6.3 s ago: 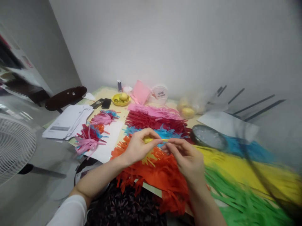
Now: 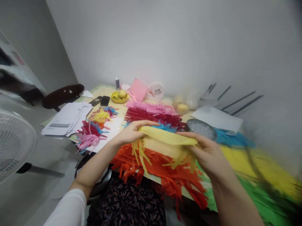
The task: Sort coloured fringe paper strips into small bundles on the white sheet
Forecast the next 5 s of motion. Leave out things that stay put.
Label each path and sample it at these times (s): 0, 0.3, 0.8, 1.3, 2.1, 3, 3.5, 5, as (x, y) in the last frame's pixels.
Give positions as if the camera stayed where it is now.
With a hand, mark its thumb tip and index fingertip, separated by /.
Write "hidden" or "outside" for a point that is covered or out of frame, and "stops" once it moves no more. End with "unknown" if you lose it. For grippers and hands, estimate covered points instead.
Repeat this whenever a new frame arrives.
yellow fringed paper strip: (168, 138) (169, 140) (171, 142) (172, 146) (158, 143) (167, 142) stops
left hand: (148, 135)/(159, 128) (145, 140)/(155, 136) (148, 146)/(159, 138) (158, 143)/(151, 142) (150, 142)/(144, 145) (148, 142)/(152, 145) (155, 143)/(149, 143) (154, 142)/(151, 143)
right hand: (182, 145)/(177, 138) (186, 147)/(186, 146) (189, 145)/(190, 148) unknown

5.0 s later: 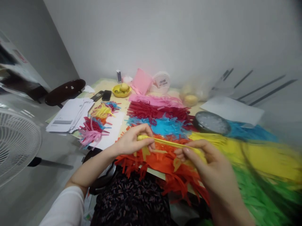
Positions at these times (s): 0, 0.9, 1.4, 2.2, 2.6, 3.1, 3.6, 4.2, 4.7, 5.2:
yellow fringed paper strip: (168, 143) (164, 143) (164, 143) (160, 149) (164, 142) (177, 125) (153, 124) (149, 132) (135, 154) (132, 154)
left hand: (156, 140)/(154, 140) (156, 141)/(162, 142) (147, 146)/(155, 152) (154, 146)/(158, 149) (160, 137)/(164, 138) (161, 111)/(163, 112) (151, 112)/(153, 114) (157, 125)/(158, 127) (148, 140)/(149, 141) (150, 142)/(146, 143)
right hand: (183, 147)/(183, 148) (177, 149)/(173, 145) (180, 151)/(175, 153) (161, 148)/(159, 153) (162, 142)/(158, 141) (181, 115)/(177, 115) (198, 114)/(200, 113) (161, 129)/(160, 128) (153, 139)/(151, 141) (151, 139)/(149, 143)

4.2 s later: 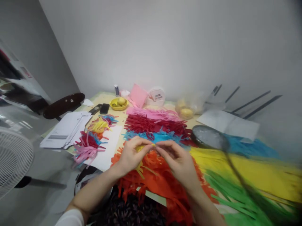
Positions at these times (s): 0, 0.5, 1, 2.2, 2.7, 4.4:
yellow fringed paper strip: (142, 157) (134, 175) (132, 176) (134, 177) (132, 173) (84, 150)
left hand: (152, 145)/(153, 146) (143, 161)/(145, 162) (145, 164)/(141, 164) (144, 166)/(144, 164) (141, 160)/(142, 161) (212, 192)/(209, 189)
right hand: (156, 149)/(155, 147) (149, 160)/(146, 162) (146, 161)/(145, 164) (145, 164)/(146, 163) (149, 158)/(152, 163) unknown

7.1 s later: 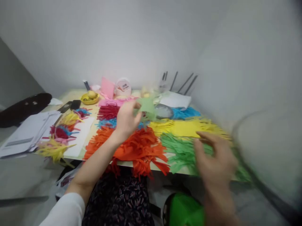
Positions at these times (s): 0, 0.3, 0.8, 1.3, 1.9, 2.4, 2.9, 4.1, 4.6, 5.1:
green fringed paper strip: (147, 107) (125, 129) (123, 135) (122, 141) (120, 139) (118, 145) (121, 143) (119, 143) (118, 142) (119, 144)
left hand: (137, 112)/(139, 110) (116, 135)/(120, 131) (104, 135)/(112, 129) (99, 146)/(108, 141) (111, 139)/(109, 141) (112, 145)/(109, 149) (105, 140)/(111, 140) (106, 141)/(105, 141) (106, 141)/(106, 143) (109, 144)/(108, 145)
right hand: (180, 140)/(185, 130) (132, 132)/(126, 125) (133, 135)/(128, 130) (134, 141)/(131, 142) unknown

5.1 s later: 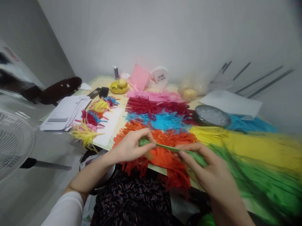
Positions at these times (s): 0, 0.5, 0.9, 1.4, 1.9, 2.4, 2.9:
green fringed paper strip: (167, 148) (168, 146) (165, 153) (166, 150) (164, 138) (156, 113) (146, 122)
left hand: (156, 146)/(153, 146) (156, 145)/(161, 147) (157, 152)/(159, 156) (157, 148)/(158, 154) (159, 129)/(163, 130) (160, 94)/(159, 98) (161, 102)/(161, 103)
right hand: (179, 151)/(179, 152) (180, 152)/(177, 150) (182, 155)/(176, 157) (171, 150)/(164, 149) (162, 134)/(159, 134) (198, 99)/(194, 100) (200, 108)/(202, 107)

